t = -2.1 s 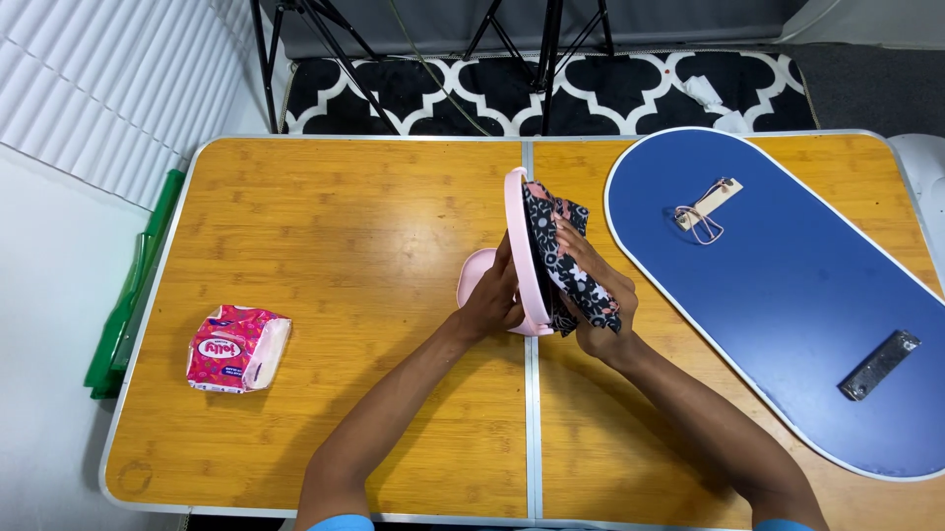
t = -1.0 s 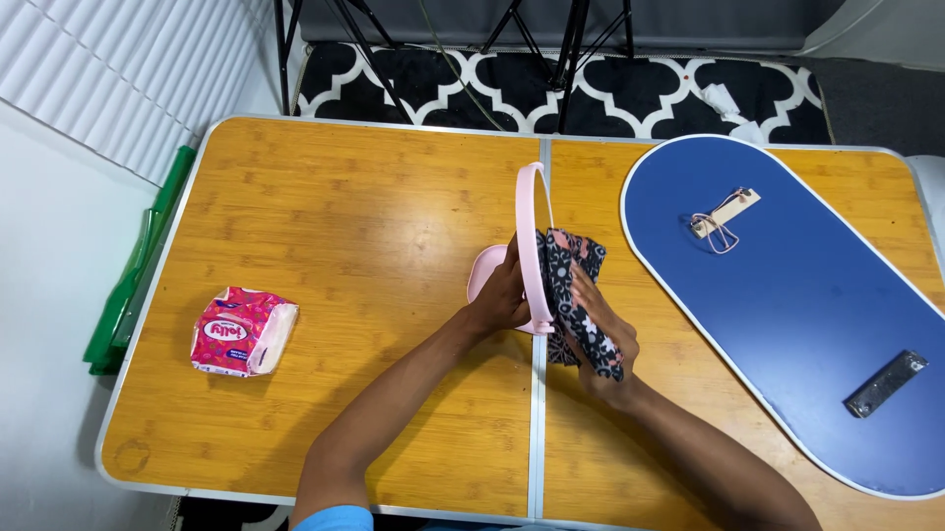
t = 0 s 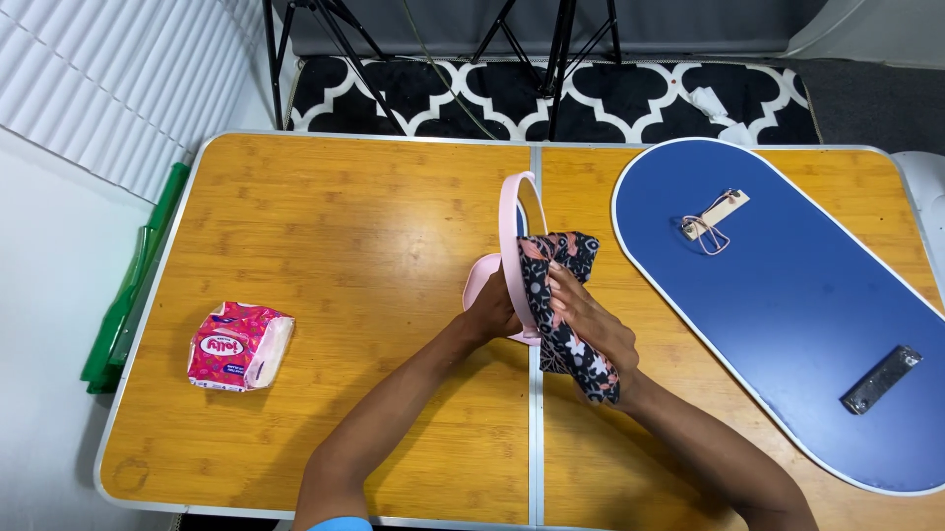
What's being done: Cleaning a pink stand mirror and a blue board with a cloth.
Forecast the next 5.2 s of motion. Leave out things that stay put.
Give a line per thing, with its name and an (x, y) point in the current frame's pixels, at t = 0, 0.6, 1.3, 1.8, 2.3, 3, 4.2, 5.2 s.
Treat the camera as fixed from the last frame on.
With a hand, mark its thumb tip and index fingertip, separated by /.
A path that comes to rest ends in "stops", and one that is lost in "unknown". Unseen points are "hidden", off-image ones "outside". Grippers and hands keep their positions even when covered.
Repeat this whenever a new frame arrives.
black floral cloth: (564, 307) (554, 279) (556, 279) (550, 241) (550, 256) (560, 285) (574, 313) (574, 293)
pink stand mirror: (517, 260) (509, 253) (513, 253) (515, 249) (507, 249) (513, 248) (523, 217) (499, 207)
left hand: (547, 306)/(552, 281) (541, 298)/(539, 257) (543, 297)/(540, 258) (538, 288)/(544, 259) (544, 291)/(552, 275) (542, 292)/(553, 267) (517, 276)/(529, 229) (503, 257)/(503, 212)
right hand: (558, 338)/(557, 304) (546, 308)/(550, 265) (549, 309)/(554, 262) (551, 277)/(552, 231) (543, 299)/(540, 250) (551, 333)/(555, 288) (554, 359)/(534, 317) (582, 338)/(556, 299)

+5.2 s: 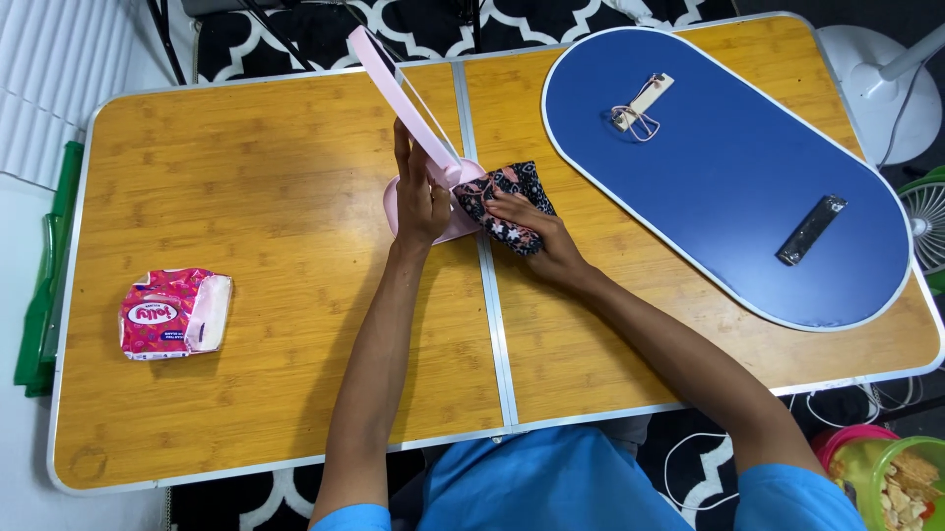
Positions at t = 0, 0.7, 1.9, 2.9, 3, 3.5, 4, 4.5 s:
black floral cloth: (505, 204) (683, 194) (716, 178) (718, 190) (746, 165) (689, 129) (710, 90) (611, 188)
pink stand mirror: (415, 125) (418, 123) (397, 121) (389, 125) (391, 128) (407, 123) (408, 129) (417, 132)
left hand: (431, 180)/(419, 129) (446, 169)/(428, 130) (438, 178)/(445, 170) (437, 183)/(436, 170) (439, 184)/(445, 183) (450, 180)/(448, 161) (448, 181)/(446, 165) (455, 176)/(436, 144)
right hand: (520, 248)/(487, 212) (661, 246)/(651, 187) (674, 209)/(686, 169) (672, 229)/(685, 173) (690, 194)/(712, 145) (650, 163)/(662, 112) (664, 120)/(677, 80) (583, 233)/(577, 179)

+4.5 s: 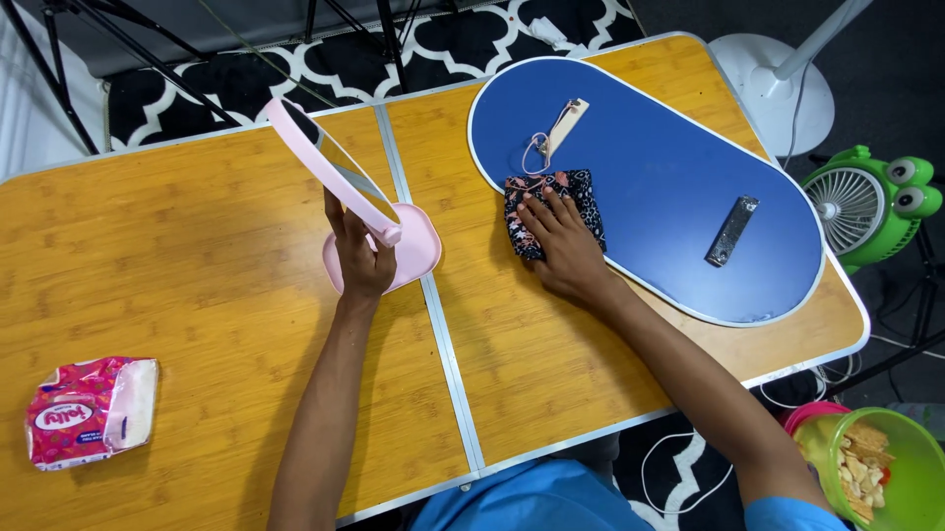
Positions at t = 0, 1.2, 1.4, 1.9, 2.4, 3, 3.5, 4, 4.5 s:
black floral cloth: (554, 211) (590, 64) (633, 79) (621, 169) (692, 126) (846, 185) (795, 232) (774, 266) (813, 207)
pink stand mirror: (345, 183) (336, 195) (335, 199) (319, 189) (305, 176) (297, 171) (289, 166) stops
left hand: (392, 221)/(368, 192) (386, 244)/(385, 231) (383, 237)/(387, 232) (374, 232)/(377, 228) (366, 223)/(370, 223) (360, 223)/(340, 196) (352, 219)/(334, 193) (352, 220)/(313, 185) (352, 219)/(323, 189)
right hand: (533, 259)/(519, 206) (595, 58)/(600, 60) (645, 66)/(646, 61) (613, 220)/(590, 168) (669, 157)/(662, 116) (823, 214)/(829, 168) (758, 261)/(758, 213) (740, 283)/(735, 242) (777, 224)/(770, 187)

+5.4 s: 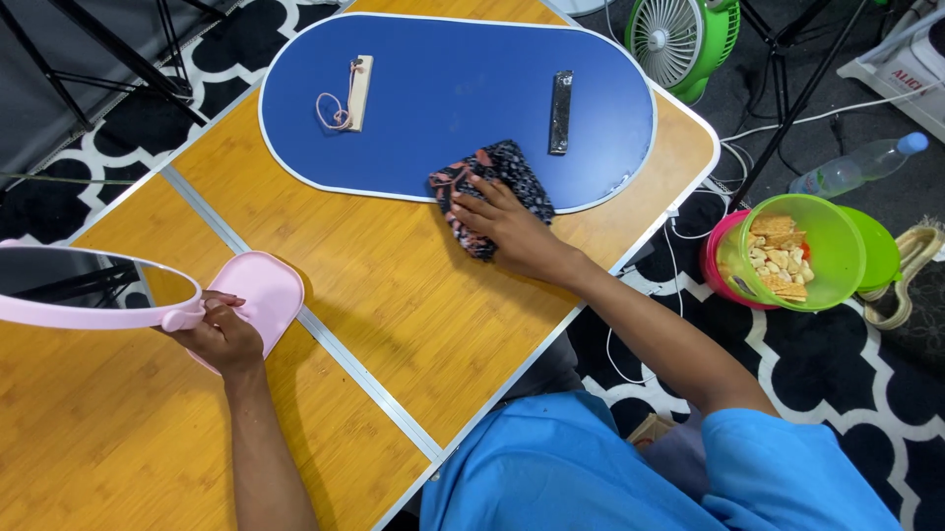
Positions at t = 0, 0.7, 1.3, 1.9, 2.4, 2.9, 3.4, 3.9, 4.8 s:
black floral cloth: (490, 195) (471, 132) (547, 33) (469, 181) (300, 251) (220, 299) (221, 296) (237, 219) (214, 297)
pink stand mirror: (111, 292) (113, 289) (115, 292) (182, 294) (176, 295) (194, 305) (199, 313) (209, 299) (188, 312)
left hand: (210, 306)/(152, 299) (221, 305)/(152, 304) (218, 292)/(226, 297) (263, 310)/(229, 297) (252, 307)/(199, 282) (257, 320)/(196, 290) (262, 316)/(199, 295) (268, 311)/(215, 296) (252, 312)/(188, 293)
right hand: (498, 245)/(452, 205) (451, 183)/(430, 125) (535, 46)/(511, 16) (490, 226)/(435, 192) (326, 257)/(291, 230) (239, 321)/(189, 272) (251, 313)/(188, 285) (273, 221)/(225, 181) (238, 316)/(190, 294)

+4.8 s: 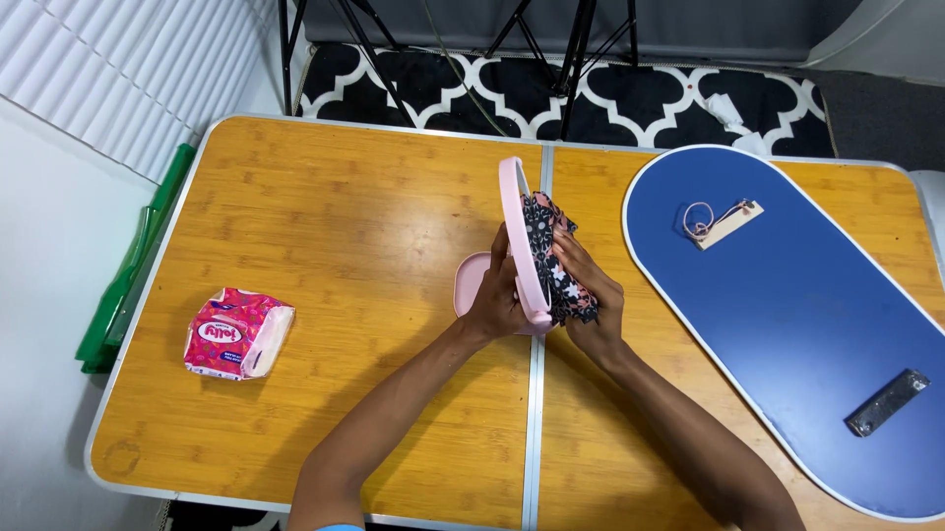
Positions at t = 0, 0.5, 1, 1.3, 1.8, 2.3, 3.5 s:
black floral cloth: (555, 261) (551, 267) (563, 280) (558, 294) (564, 315) (560, 318) (574, 331)
pink stand mirror: (521, 249) (521, 250) (520, 257) (519, 264) (521, 264) (520, 262) (530, 280)
left hand: (551, 287)/(539, 240) (554, 301)/(534, 245) (559, 299)/(545, 249) (555, 299)/(543, 255) (549, 304)/(545, 270) (541, 296)/(544, 262) (546, 316)/(519, 269)
right hand: (548, 284)/(552, 249) (552, 282)/(553, 246) (552, 304)/(573, 245) (554, 313)/(550, 270) (555, 346)/(557, 305) (554, 337)/(557, 299) (572, 339)/(575, 299)

